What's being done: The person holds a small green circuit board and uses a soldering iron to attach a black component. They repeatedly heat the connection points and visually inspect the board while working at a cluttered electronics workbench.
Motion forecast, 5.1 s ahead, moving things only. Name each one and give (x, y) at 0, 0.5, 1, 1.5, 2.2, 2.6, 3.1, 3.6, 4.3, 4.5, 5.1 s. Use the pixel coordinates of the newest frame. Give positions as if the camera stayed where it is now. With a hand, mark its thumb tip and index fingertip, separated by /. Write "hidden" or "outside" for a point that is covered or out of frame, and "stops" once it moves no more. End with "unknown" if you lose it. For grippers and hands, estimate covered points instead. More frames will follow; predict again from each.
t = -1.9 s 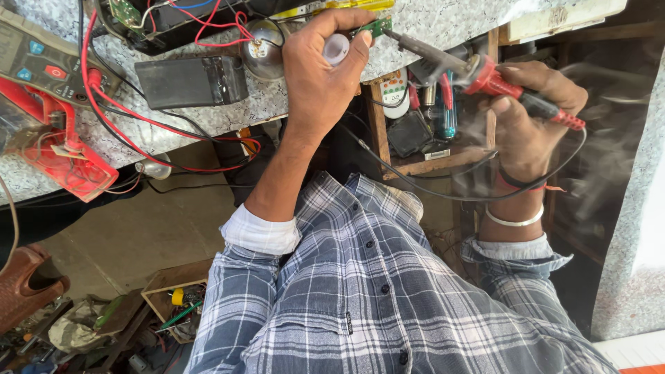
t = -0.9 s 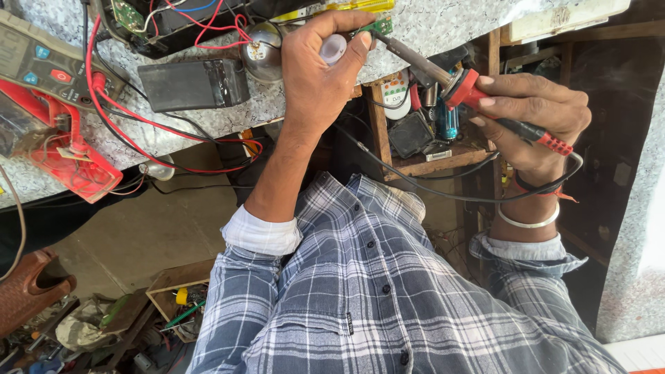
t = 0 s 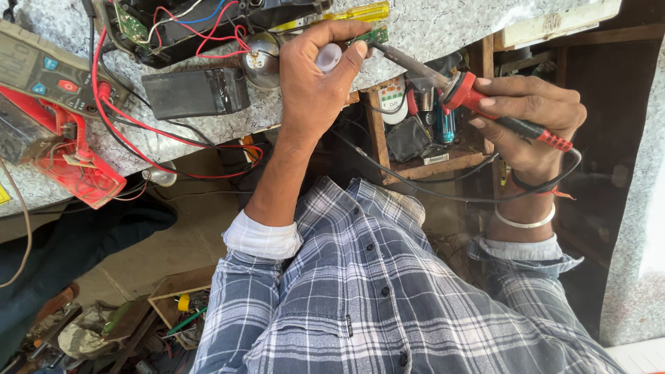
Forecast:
red-handled soldering iron: (463, 92) (468, 89) (475, 80) (479, 73) (477, 77) (517, 63) (522, 68) (523, 65) outside outside (536, 52)
small green circuit board: (372, 37) (372, 41) (373, 41) (373, 40) (373, 42) (373, 40) (370, 47) stops
white solder wire spool: (328, 58) (327, 61) (329, 63) (330, 61) (330, 63) (347, 64) (345, 70) (338, 71) (333, 74) (316, 80) (327, 75)
left hand: (364, 45)/(365, 29) (362, 50)/(364, 33) (366, 48)/(367, 31) (367, 47)/(368, 31) (367, 48)/(367, 32) (372, 48)/(369, 26) (360, 53)/(363, 37) (358, 61)/(355, 24) (356, 60)/(346, 33) (335, 73)/(329, 64) (351, 59)/(318, 31)
right hand: (469, 121)/(485, 99) (478, 120)/(494, 94) (493, 106)/(502, 77) (504, 98)/(503, 72) (499, 100)/(502, 79) (538, 88)/(549, 69) (541, 92)/(558, 74) (545, 87)/(555, 70) (631, 9)/outside (628, 10)/outside (581, 60)/(559, 53)

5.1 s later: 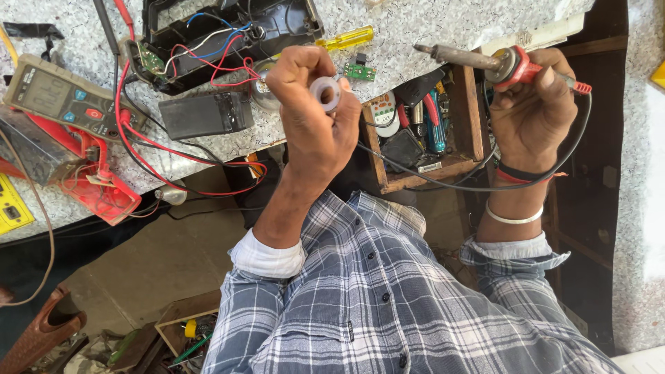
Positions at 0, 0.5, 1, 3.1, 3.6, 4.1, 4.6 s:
red-handled soldering iron: (514, 68) (499, 79) (492, 80) (643, 30) (550, 20) (389, 25) (375, 21)
small green circuit board: (359, 73) (359, 73) (359, 73) (362, 68) (363, 74) (350, 94) (348, 90)
white solder wire spool: (325, 95) (350, 97) (355, 98) hidden hidden (309, 76) (309, 76)
left hand: (346, 81)/(315, 58) (373, 89)/(329, 47) (375, 88)/(338, 49) (354, 82)/(350, 56) (351, 79)/(348, 68) (340, 103)/(330, 96) (338, 101)/(329, 96)
right hand: (555, 73)/(535, 68) (533, 85)/(520, 76) (528, 86)/(515, 78) outside (560, 31)/(540, 4) (373, 63)/(382, 69) (371, 61)/(369, 61)

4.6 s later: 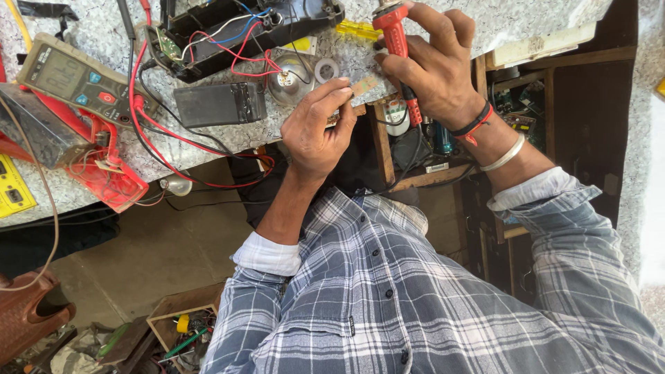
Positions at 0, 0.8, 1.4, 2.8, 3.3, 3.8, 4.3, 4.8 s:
red-handled soldering iron: (392, 20) (441, 1) (422, 35) (409, 7) (410, 8) (404, 9) (404, 7) (422, 4)
small green circuit board: (363, 86) (377, 89) (384, 100) (388, 88) (382, 88) (387, 89) (386, 88) (398, 87)
small black component: (379, 56) (398, 63) (394, 105) (395, 90) (393, 88) (394, 88) (394, 87) (407, 76)
left hand: (350, 97)/(343, 92) (359, 98)/(354, 88) (371, 109)/(376, 102) (376, 99)/(382, 92) (375, 93)/(370, 88) (376, 97)/(375, 92) (376, 96)/(374, 89) (384, 96)/(378, 91)
right hand: (386, 60)/(384, 60) (400, 66)/(436, 51) (406, 109)/(443, 81) (406, 86)/(432, 45) (407, 83)/(428, 50) (400, 86)/(430, 47) (404, 88)/(432, 42) (419, 78)/(453, 24)

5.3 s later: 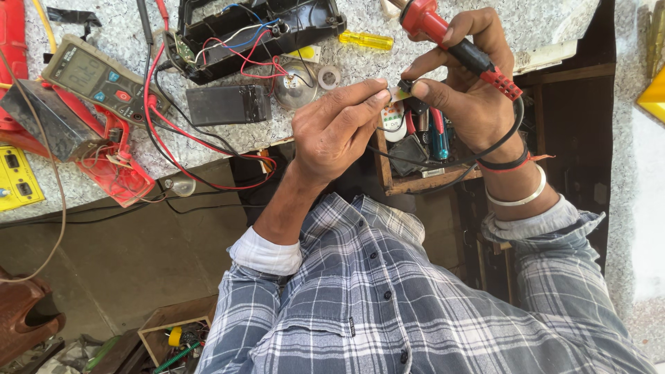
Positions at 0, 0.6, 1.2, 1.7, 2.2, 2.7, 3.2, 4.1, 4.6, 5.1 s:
red-handled soldering iron: (422, 19) (418, 20) (417, 18) (413, 21) (538, 11) (557, 79) (466, 118) (445, 112) stops
small green circuit board: (398, 93) (391, 94) (388, 97) (383, 97) (351, 73) (363, 71) stops
small black component: (405, 85) (399, 91) (397, 95) (394, 94) hidden hidden hidden hidden hidden hidden
left hand: (386, 103)/(383, 96) (385, 106)/(380, 97) (382, 105)/(376, 98) (381, 106)/(383, 84) (344, 79)/(349, 69) (356, 78)/(359, 67) stops
right hand: (413, 84)/(449, 40) (409, 96)/(443, 52) (403, 97)/(429, 55) (405, 96)/(430, 61) (642, 60)/(560, 16) (602, 87)/(549, 97) (483, 149)/(493, 123) (462, 140)/(471, 118) (468, 134)/(474, 111) (473, 129)/(478, 107)

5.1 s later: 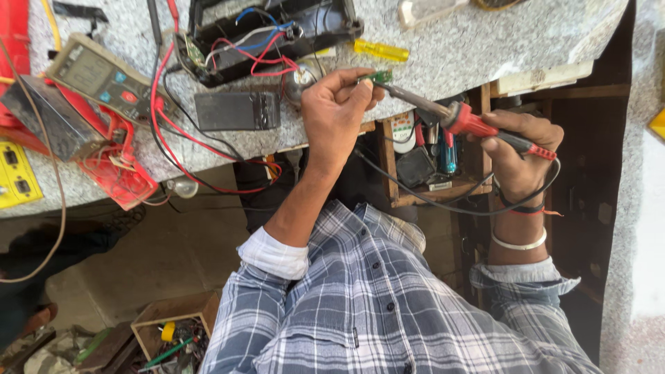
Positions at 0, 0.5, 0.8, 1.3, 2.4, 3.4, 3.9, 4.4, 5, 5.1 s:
red-handled soldering iron: (460, 118) (531, 98) (532, 97) (551, 103) outside (491, 100) (501, 101) (498, 108) (472, 132) (466, 133)
small green circuit board: (377, 78) (382, 92) (377, 97) (378, 83) (378, 83) (378, 83) (378, 83) (382, 95) stops
white solder wire spool: (343, 80) (343, 80) (343, 80) hidden (327, 113) (350, 103) (364, 87) (360, 102) (364, 112) (367, 111)
left hand: (367, 83)/(371, 73) (378, 96)/(379, 84) (375, 101)/(370, 87) (361, 100)/(339, 59) (345, 112)/(341, 111) (364, 102)/(358, 72) (372, 89)/(372, 50) (371, 101)/(367, 67) (371, 110)/(379, 82) (372, 108)/(381, 79)
right hand: (487, 142)/(492, 119) (559, 131)/(549, 108) (558, 129)/(550, 108) (581, 133)/(573, 111) (607, 12)/(589, 2) (530, 113)/(510, 102) (539, 117)/(517, 105) (535, 122)/(516, 110) (502, 149)/(494, 135) (494, 149)/(488, 136)

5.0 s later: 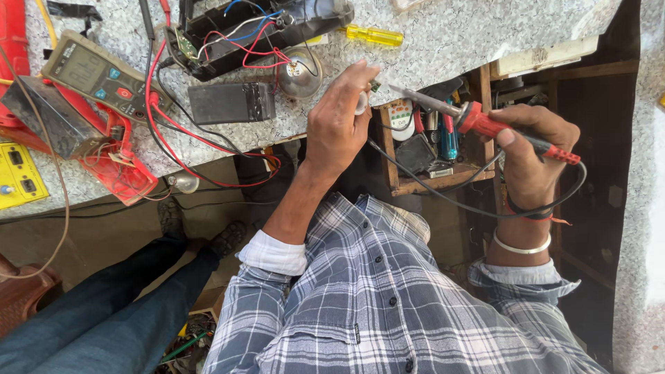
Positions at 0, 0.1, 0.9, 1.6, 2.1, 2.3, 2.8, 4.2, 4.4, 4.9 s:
red-handled soldering iron: (472, 118) (466, 119) (458, 109) (458, 111) (459, 110) (457, 110) (457, 107) (455, 39) (514, 23) (622, 55)
small green circuit board: (373, 85) (374, 83) (377, 81) (377, 82) (377, 82) (376, 81) hidden (378, 71) stops
white solder wire spool: (361, 102) (363, 101) (371, 102) (373, 101) (372, 98) (373, 98) hidden (377, 110) (360, 111) (342, 99)
left hand: (367, 100)/(374, 69) (369, 98)/(376, 67) (368, 95)/(376, 59) (370, 92)/(374, 60) (370, 89)/(376, 63) (371, 87)/(375, 62) (371, 86)/(377, 54) (387, 120)/(392, 101) (387, 102)/(379, 88) (362, 82)/(355, 77)
right hand: (503, 134)/(496, 120) (495, 134)/(489, 122) (484, 122)/(481, 112) (482, 125)/(481, 112) (485, 126)/(484, 112) (483, 124)/(483, 109) (480, 123)/(482, 103) (429, 89)/(450, 84) (503, 109)/(497, 64) outside/(632, 43)

